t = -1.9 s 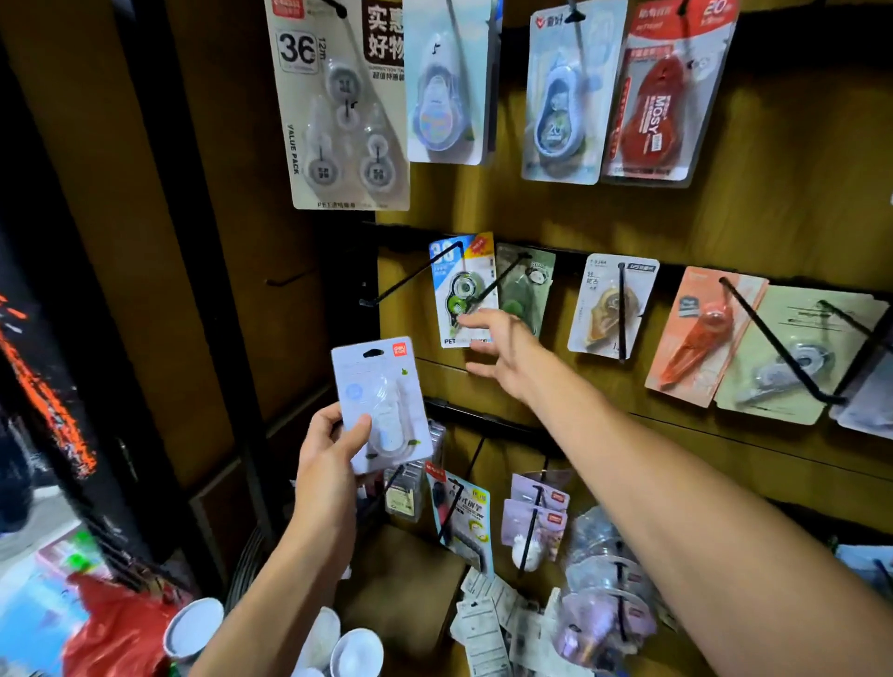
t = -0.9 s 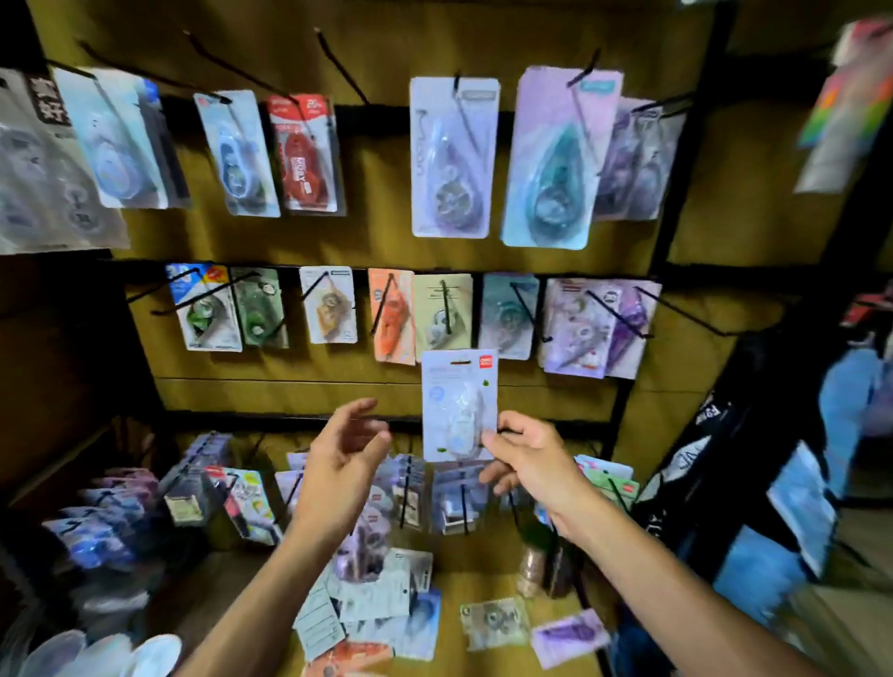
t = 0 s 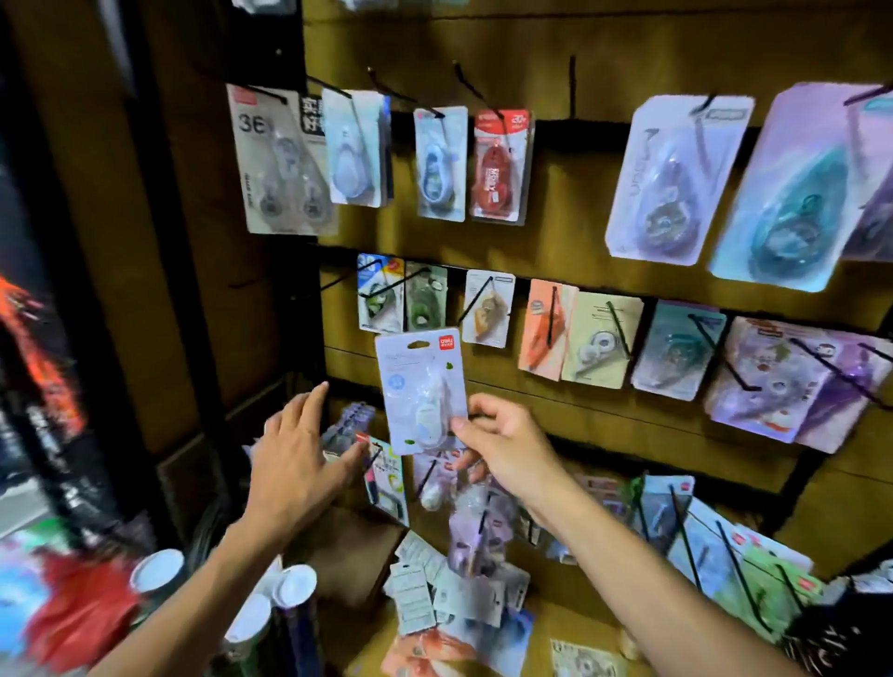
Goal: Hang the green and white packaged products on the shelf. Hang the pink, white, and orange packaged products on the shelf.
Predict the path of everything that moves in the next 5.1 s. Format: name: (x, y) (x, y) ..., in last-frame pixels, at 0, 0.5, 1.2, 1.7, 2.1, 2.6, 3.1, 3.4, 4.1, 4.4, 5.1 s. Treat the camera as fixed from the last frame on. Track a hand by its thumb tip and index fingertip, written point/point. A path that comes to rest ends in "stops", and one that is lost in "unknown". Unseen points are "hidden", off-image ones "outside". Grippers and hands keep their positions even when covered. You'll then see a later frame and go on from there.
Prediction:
white correction tape pack: (423, 391) (246, 334) (292, 297) (334, 277) stops
orange correction tape pack: (416, 664) (416, 664) (416, 664) (416, 664) (416, 664) (416, 664) (416, 664) outside outside outside outside
left hand: (365, 440)/(323, 386) (269, 416)/(236, 385) (267, 399)/(239, 361) (298, 399)/(272, 358) (360, 501)/(329, 453) outside/(460, 641) outside/(453, 676) outside/(448, 674) outside outside outside
right hand: (455, 422)/(451, 426) (269, 352)/(262, 356) (311, 325)/(299, 312) (337, 304)/(350, 297) (420, 477)/(440, 437) outside outside outside outside outside outside

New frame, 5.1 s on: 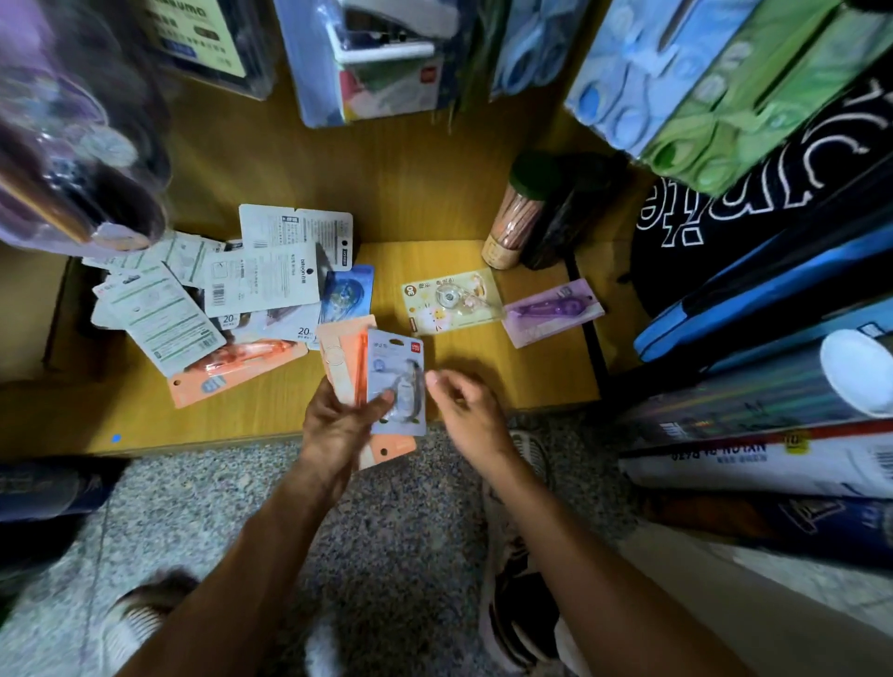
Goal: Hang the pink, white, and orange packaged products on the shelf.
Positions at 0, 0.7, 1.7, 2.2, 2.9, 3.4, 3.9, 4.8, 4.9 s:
white correction tape pack: (396, 382) (370, 393) hidden hidden hidden hidden hidden hidden hidden
orange correction tape pack: (359, 384) (331, 394) (449, 232) hidden hidden hidden hidden hidden hidden
pink-purple correction tape pack: (553, 311) (468, 407) outside hidden hidden hidden hidden hidden hidden
left hand: (394, 401)/(378, 375) (376, 409)/(357, 392) unknown
right hand: (438, 370)/(435, 370) (440, 430)/(458, 429) outside unknown

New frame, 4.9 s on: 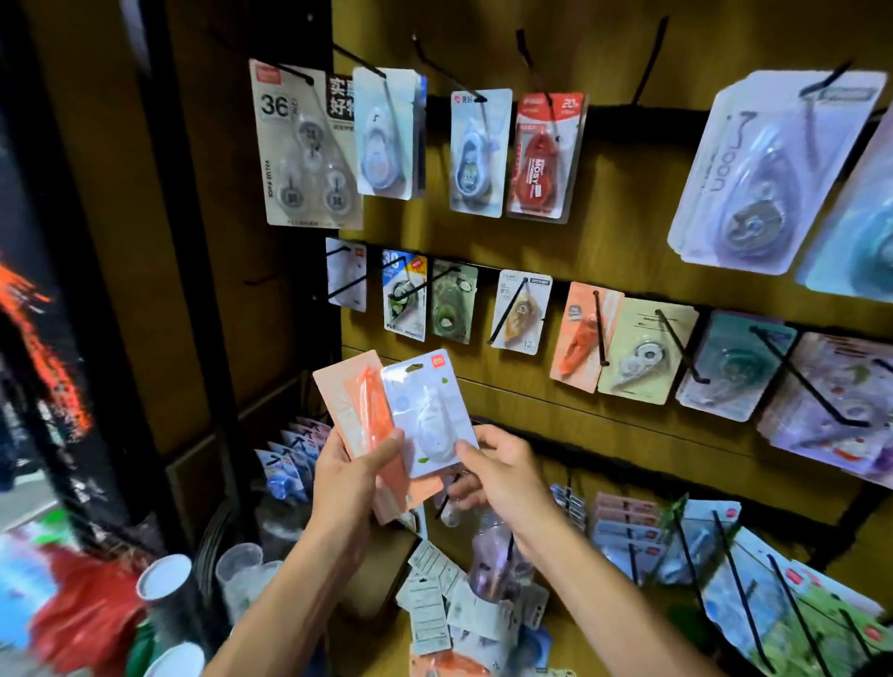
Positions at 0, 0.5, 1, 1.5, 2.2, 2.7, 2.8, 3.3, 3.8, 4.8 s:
white correction tape pack: (430, 412) (286, 360) (250, 323) (269, 318) (338, 278) stops
orange correction tape pack: (370, 430) (273, 437) (250, 443) (242, 440) (287, 413) (371, 421) (414, 426) (505, 438) (556, 415) (562, 430)
left hand: (399, 433)/(387, 413) (282, 419)/(271, 401) (247, 428)/(235, 408) (239, 424)/(229, 404) (272, 400)/(264, 386) (329, 421)/(323, 410) (350, 448)/(331, 420) (524, 511)/(517, 481) (499, 516)/(481, 435) (540, 537)/(490, 419)
right hand: (458, 445)/(448, 443) (325, 384)/(317, 394) (278, 347)/(282, 366) (299, 341)/(301, 345) (338, 345)/(345, 338) (411, 461)/(410, 457) (462, 437)/(462, 437) (548, 433)/(560, 415) (579, 455)/(590, 420) (611, 458)/(609, 408)

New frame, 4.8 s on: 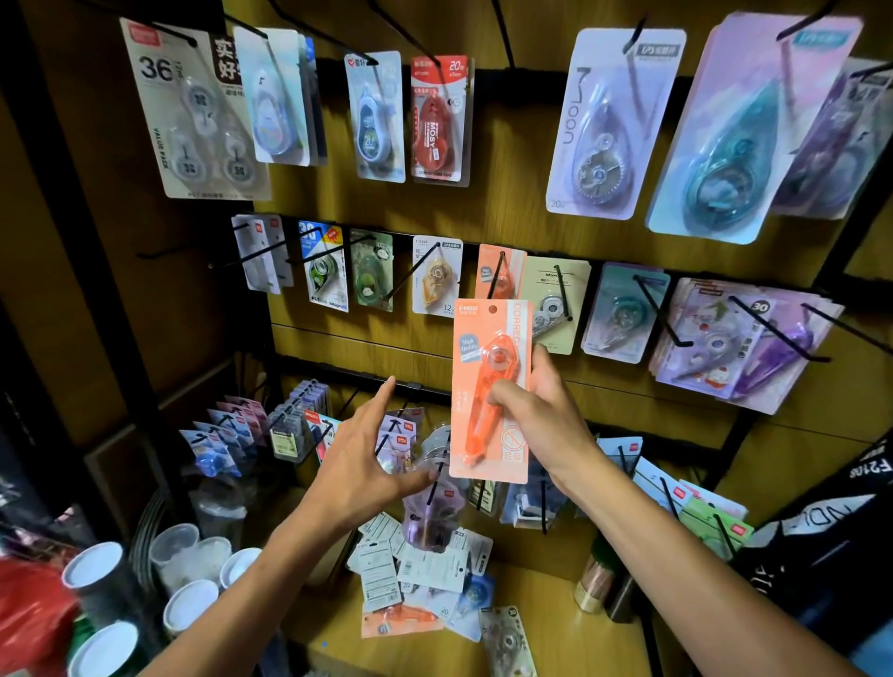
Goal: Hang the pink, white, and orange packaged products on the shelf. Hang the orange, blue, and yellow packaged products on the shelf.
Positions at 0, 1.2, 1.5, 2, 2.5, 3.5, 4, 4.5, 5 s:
orange correction tape pack: (491, 389) (485, 313) (495, 309) (490, 301) stops
orange correction tape pack: (402, 618) (402, 618) (402, 618) (402, 618) (402, 618) (402, 618) (406, 636) (415, 653) (425, 670)
green correction tape on blue-white card: (433, 565) (433, 565) (433, 565) (433, 565) (433, 565) (419, 578) (452, 587) (449, 661) (449, 666)
left hand: (437, 472)/(392, 372) (419, 459)/(373, 362) (422, 458)/(373, 368) (417, 519)/(373, 451) (420, 648)/(387, 601) (397, 643)/(387, 617) outside/(402, 639) (410, 669)/(393, 639) outside
right hand: (486, 392)/(488, 349) (477, 308)/(485, 326) (493, 309)/(494, 345) (492, 546)/(525, 488) outside/(478, 632) (435, 614)/(431, 573) (449, 608)/(458, 588) (446, 676)/outside (446, 675)/outside

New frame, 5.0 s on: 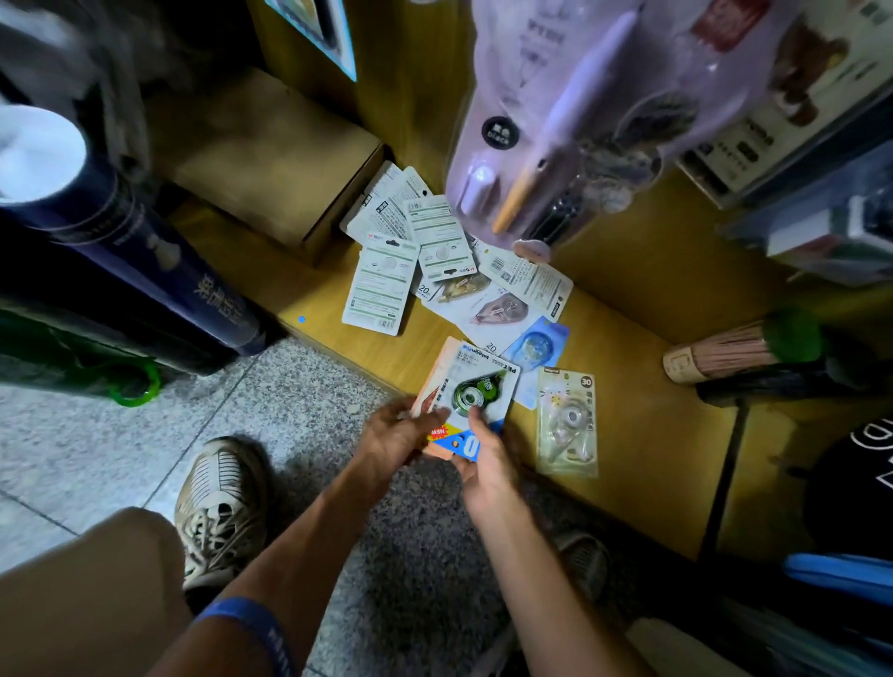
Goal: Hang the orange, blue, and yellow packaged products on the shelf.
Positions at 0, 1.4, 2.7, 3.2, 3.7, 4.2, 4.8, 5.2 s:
orange correction tape pack: (435, 391) (301, 432) hidden hidden hidden hidden hidden hidden
green correction tape on blue-white card: (472, 402) (512, 512) hidden hidden hidden hidden hidden hidden
yellow correction tape pack: (568, 422) (666, 470) hidden hidden hidden hidden hidden hidden
left hand: (446, 417)/(430, 409) (416, 510)/(398, 500) unknown
right hand: (463, 407)/(456, 414) (636, 541)/(641, 531) unknown

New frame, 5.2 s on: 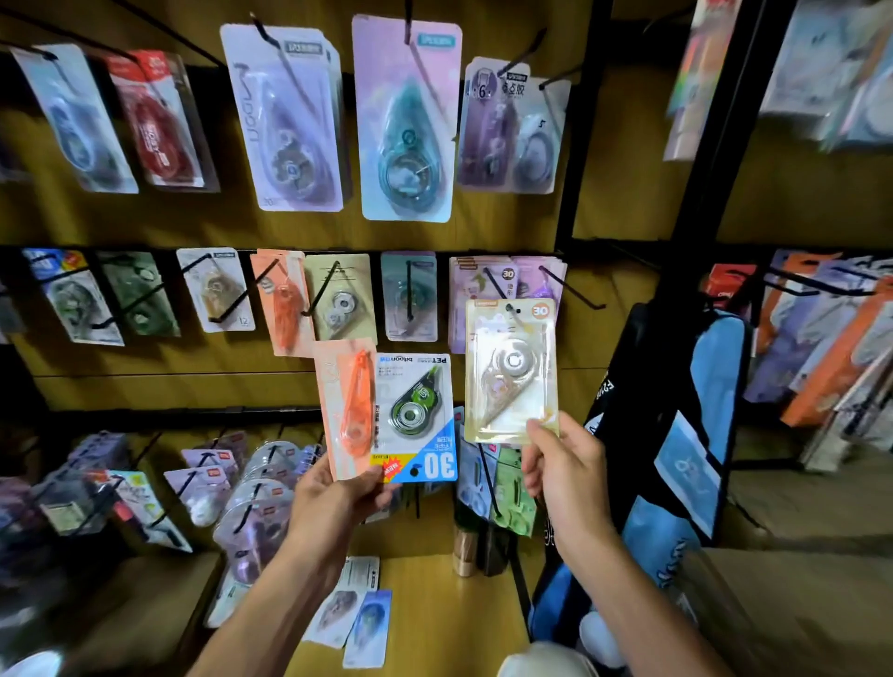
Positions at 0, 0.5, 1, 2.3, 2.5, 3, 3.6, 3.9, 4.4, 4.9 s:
orange correction tape pack: (347, 408) (319, 398) (253, 404) outside outside outside (17, 479) (164, 421) (263, 386) (285, 325)
green correction tape on blue-white card: (414, 417) (385, 415) (335, 486) outside outside (60, 296) stops
yellow correction tape pack: (511, 371) (485, 313) (496, 311) stops
left hand: (379, 474)/(374, 451) (344, 472)/(337, 448) (255, 474)/(252, 453) outside outside outside outside (64, 455)/(65, 441) (171, 507)/(128, 445) (157, 515)/(114, 451)
right hand: (529, 425)/(536, 451) (473, 357)/(485, 371) (362, 456)/(358, 449) outside outside (80, 324)/(93, 326) (51, 466)/(80, 480) (209, 413)/(214, 435) (284, 384)/(284, 404) (309, 358)/(312, 349)

